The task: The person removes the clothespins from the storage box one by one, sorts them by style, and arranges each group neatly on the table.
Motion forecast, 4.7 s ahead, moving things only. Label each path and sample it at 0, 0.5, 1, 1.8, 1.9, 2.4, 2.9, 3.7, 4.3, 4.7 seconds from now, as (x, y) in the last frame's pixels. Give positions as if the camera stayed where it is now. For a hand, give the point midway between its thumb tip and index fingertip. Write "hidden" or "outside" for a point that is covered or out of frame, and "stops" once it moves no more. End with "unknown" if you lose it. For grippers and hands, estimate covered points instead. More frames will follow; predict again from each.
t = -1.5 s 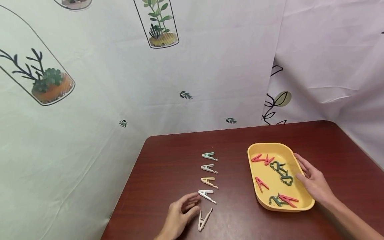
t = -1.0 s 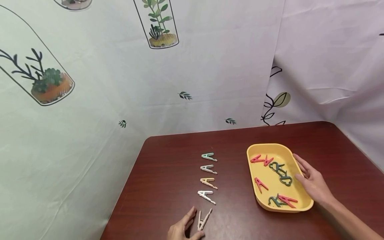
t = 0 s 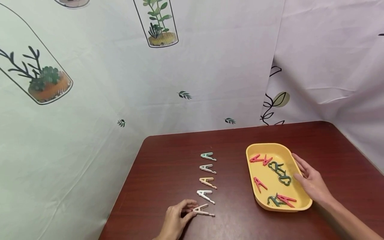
left hand: (195, 212) (197, 210) (196, 208) (189, 192) (190, 185) (215, 156) (257, 148) (274, 159) (273, 163) (272, 167)

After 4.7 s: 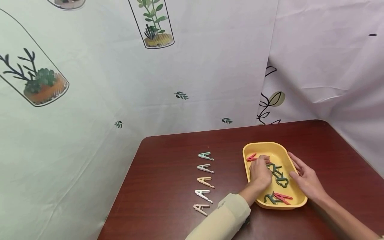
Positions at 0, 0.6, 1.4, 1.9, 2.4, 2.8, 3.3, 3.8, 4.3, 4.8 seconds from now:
dark green round clip: (275, 169) (277, 172) (279, 172) (281, 169) (281, 170) (279, 170) (278, 172) (279, 171) (277, 165) (277, 159)
left hand: (269, 166) (272, 169) (272, 171) (275, 171) (275, 171) (275, 170) (278, 171) (278, 171) (278, 165) (276, 159)

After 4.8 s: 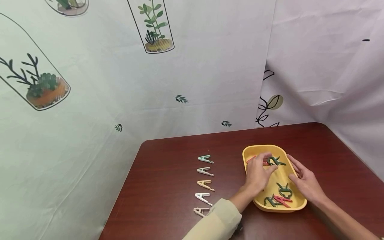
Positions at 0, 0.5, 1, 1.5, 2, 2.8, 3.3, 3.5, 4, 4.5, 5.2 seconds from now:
dark green round clip: (276, 161) (259, 154) (220, 150) (192, 153) (188, 161) (191, 164) stops
left hand: (275, 161) (258, 155) (218, 150) (190, 154) (184, 162) (187, 165) (185, 164) (181, 161) (179, 141) (210, 138) (262, 154)

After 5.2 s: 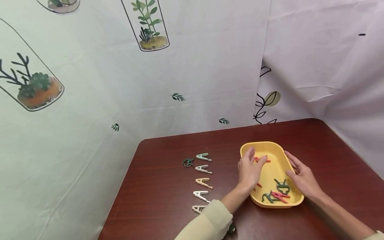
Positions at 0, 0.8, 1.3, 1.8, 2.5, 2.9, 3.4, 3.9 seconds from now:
left hand: (259, 151) (276, 174) (279, 180) (281, 184) (282, 184) (283, 184) (283, 180) (277, 172)

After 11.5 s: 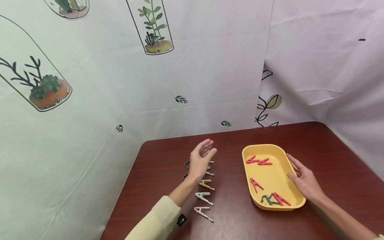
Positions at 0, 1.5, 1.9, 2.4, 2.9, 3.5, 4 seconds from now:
dark green round clip: (268, 199) (268, 199) (271, 202) (275, 202) (279, 199) (275, 188) (246, 169)
left hand: (211, 145) (273, 192) (269, 198) (272, 201) (281, 196) (273, 185) (242, 167)

